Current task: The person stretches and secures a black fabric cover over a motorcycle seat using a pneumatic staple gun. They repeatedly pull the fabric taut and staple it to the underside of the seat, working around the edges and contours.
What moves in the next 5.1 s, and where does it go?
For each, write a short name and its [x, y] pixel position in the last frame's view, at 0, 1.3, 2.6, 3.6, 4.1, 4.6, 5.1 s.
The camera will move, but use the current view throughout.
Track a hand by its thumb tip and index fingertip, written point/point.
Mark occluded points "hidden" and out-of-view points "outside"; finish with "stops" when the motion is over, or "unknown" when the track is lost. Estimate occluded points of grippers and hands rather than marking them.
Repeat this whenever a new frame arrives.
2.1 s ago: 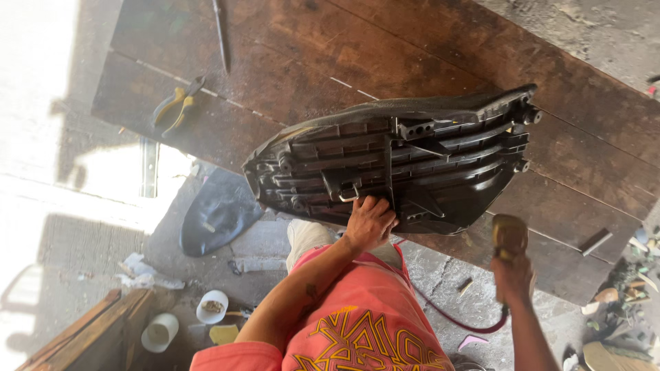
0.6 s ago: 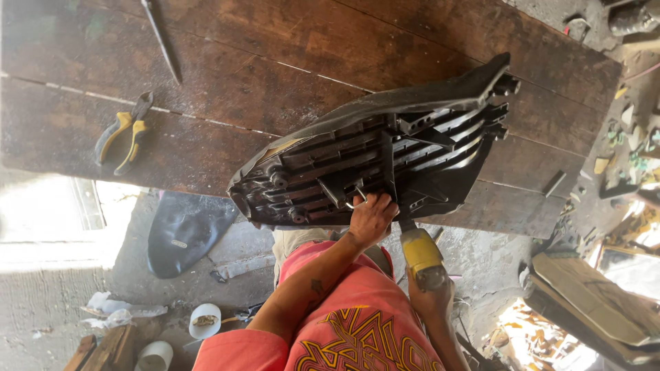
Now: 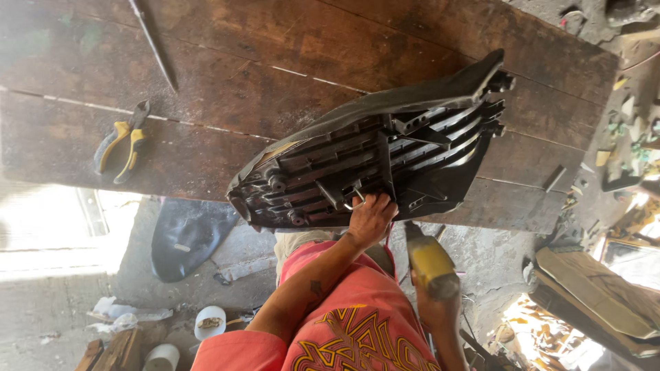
black motorcycle seat with fabric cover: [371, 161] [400, 179] [374, 185] [360, 167] [359, 160] [370, 162] [375, 164]
yellow pneumatic staple gun: [432, 266] [467, 219] [541, 264] stops
left hand: [388, 217]/[392, 211] [408, 206]/[411, 153] [461, 141]/[461, 131] [448, 126]/[459, 109] [456, 124]/[470, 97] [481, 131]/[482, 128] [488, 136]/[479, 122]
right hand: [416, 273]/[427, 267] [437, 228]/[459, 205] [485, 185]/[488, 159] [479, 154]/[479, 143] [478, 145]/[481, 138] [480, 161]/[484, 146] [489, 156]/[497, 150]

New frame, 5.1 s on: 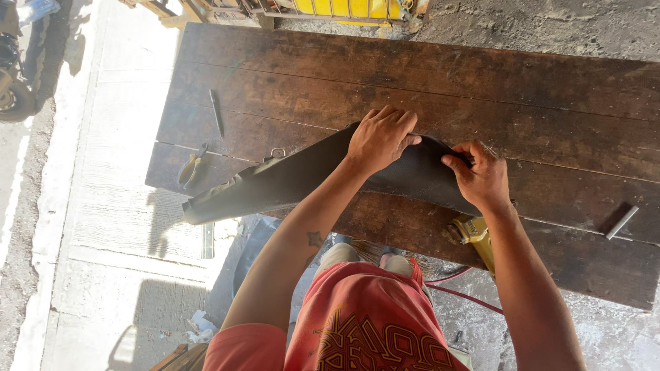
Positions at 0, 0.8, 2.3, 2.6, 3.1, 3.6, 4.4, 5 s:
black motorcycle seat with fabric cover: [330, 171] [330, 174] [335, 176] [331, 169] [341, 162] [339, 162] [338, 167] [336, 172]
left hand: [420, 138]/[407, 128] [423, 130]/[408, 121] [421, 154]/[417, 139] [425, 138]/[419, 127] [423, 132]/[417, 122] [422, 129]/[415, 121] [424, 129]/[415, 129] [429, 131]/[418, 135]
right hand: [444, 158]/[455, 152] [446, 153]/[455, 151] [439, 152]/[440, 156] [453, 137]/[450, 139] [430, 137]/[440, 135] [429, 133]/[436, 137] [430, 139]/[428, 152] [407, 204]/[435, 146]

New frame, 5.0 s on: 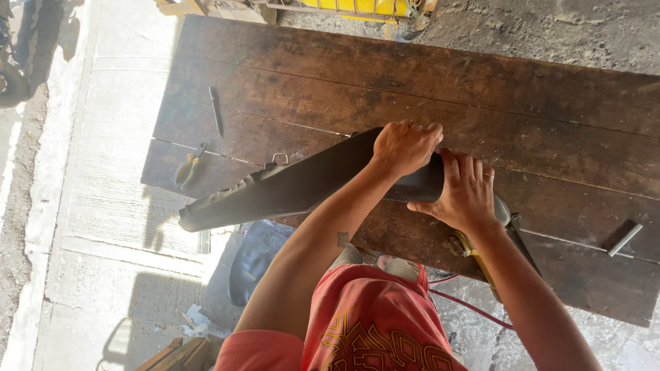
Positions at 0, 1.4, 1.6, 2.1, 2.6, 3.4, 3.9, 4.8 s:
left hand: [437, 136]/[426, 139] [419, 166]/[413, 155] [418, 163]/[424, 139] [417, 160]/[423, 141] [423, 161]/[420, 153] [436, 155]/[425, 141] [439, 142]/[424, 132] [425, 154]/[399, 137]
right hand: [411, 211]/[444, 152] [427, 171]/[424, 157] [431, 162]/[429, 152] [430, 167]/[443, 161] [444, 184]/[448, 172] [439, 167]/[452, 158] [443, 149]/[458, 155] [432, 155]/[442, 160]

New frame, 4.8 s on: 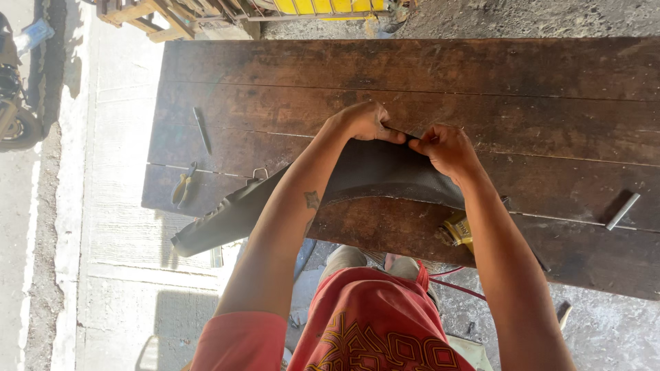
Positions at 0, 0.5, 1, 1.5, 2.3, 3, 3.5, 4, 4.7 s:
black motorcycle seat with fabric cover: [325, 183] [322, 185] [320, 182] [324, 172] [322, 173] [318, 167] [331, 191] [334, 195] [336, 194]
left hand: [403, 143]/[379, 129] [404, 161]/[400, 142] [402, 147]/[390, 141] [400, 134]/[388, 129] [403, 135]/[389, 130] [320, 229]/[301, 220] [359, 234]/[352, 228] [393, 247]/[384, 235] [395, 238]/[392, 226]
right hand: [410, 143]/[422, 146] [409, 148]/[418, 153] [413, 145]/[423, 153] [373, 173]/[412, 134] [374, 174]/[407, 142] [365, 205]/[398, 192] [387, 241]/[399, 229] [396, 244]/[404, 234] [395, 243]/[403, 234]

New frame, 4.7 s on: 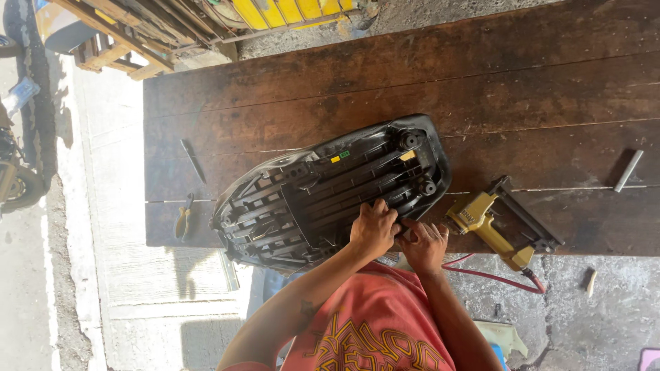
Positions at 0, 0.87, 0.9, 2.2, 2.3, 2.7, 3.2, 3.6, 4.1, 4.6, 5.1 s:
black motorcycle seat with fabric cover: [332, 196] [327, 194] [327, 193] [322, 199] [319, 199] [319, 200] [320, 204] [320, 204] [319, 201] [313, 201] [298, 199]
yellow pneumatic staple gun: [500, 227] [500, 227] [500, 227] [454, 205] [432, 205] [388, 208] [365, 206] [360, 211] [357, 216] [434, 221] [469, 204]
left hand: [398, 228]/[393, 217] [394, 226]/[386, 222] [394, 226]/[386, 222] [393, 226]/[384, 219] [393, 226]/[385, 218] [389, 230]/[387, 223] [387, 233]/[386, 226] [388, 231]/[390, 222] [388, 229]/[391, 221] [392, 225]/[387, 216] [317, 270]/[304, 230]
right hand: [399, 233]/[405, 223] [412, 230]/[404, 221] [409, 229]/[400, 222] [465, 231]/[490, 232] [450, 237]/[467, 220] [426, 251]/[438, 229] [413, 252]/[423, 227] [413, 255]/[427, 224] [411, 260]/[421, 235] [476, 248]/[497, 228] [481, 215]/[510, 188]

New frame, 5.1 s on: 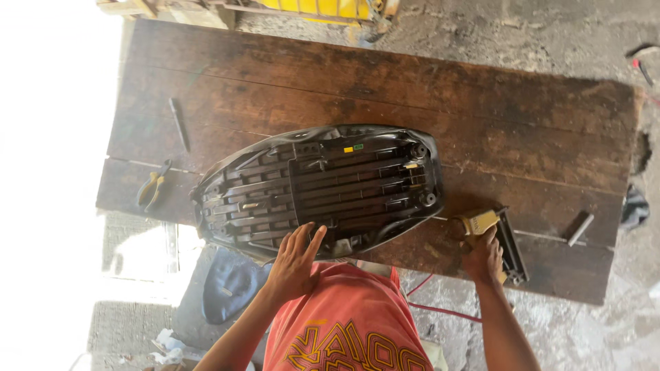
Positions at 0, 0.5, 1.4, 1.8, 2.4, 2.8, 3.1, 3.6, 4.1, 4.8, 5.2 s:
black motorcycle seat with fabric cover: [320, 192] [316, 174] [270, 115] [399, 182] [429, 167] [422, 165] [423, 177] [404, 179] [401, 175] stops
yellow pneumatic staple gun: [489, 237] [489, 251] stops
left hand: [320, 269]/[322, 225] [323, 236]/[304, 218] [223, 182]/[265, 157] [332, 249]/[339, 236] [325, 171]/[325, 171] [325, 164]/[318, 163] [322, 166]/[312, 163] [324, 173]/[311, 163] [320, 170]/[303, 167] [313, 167]/[298, 164] [311, 165]/[293, 164]
right hand: [462, 245]/[491, 228] [441, 269]/[467, 255] [401, 200]/[435, 132] [400, 223]/[435, 154] [441, 201]/[464, 131] [395, 191]/[405, 122] [337, 162]/[337, 143] [340, 162]/[337, 140] [333, 157]/[331, 142] [328, 152]/[327, 141] [329, 149]/[329, 139]

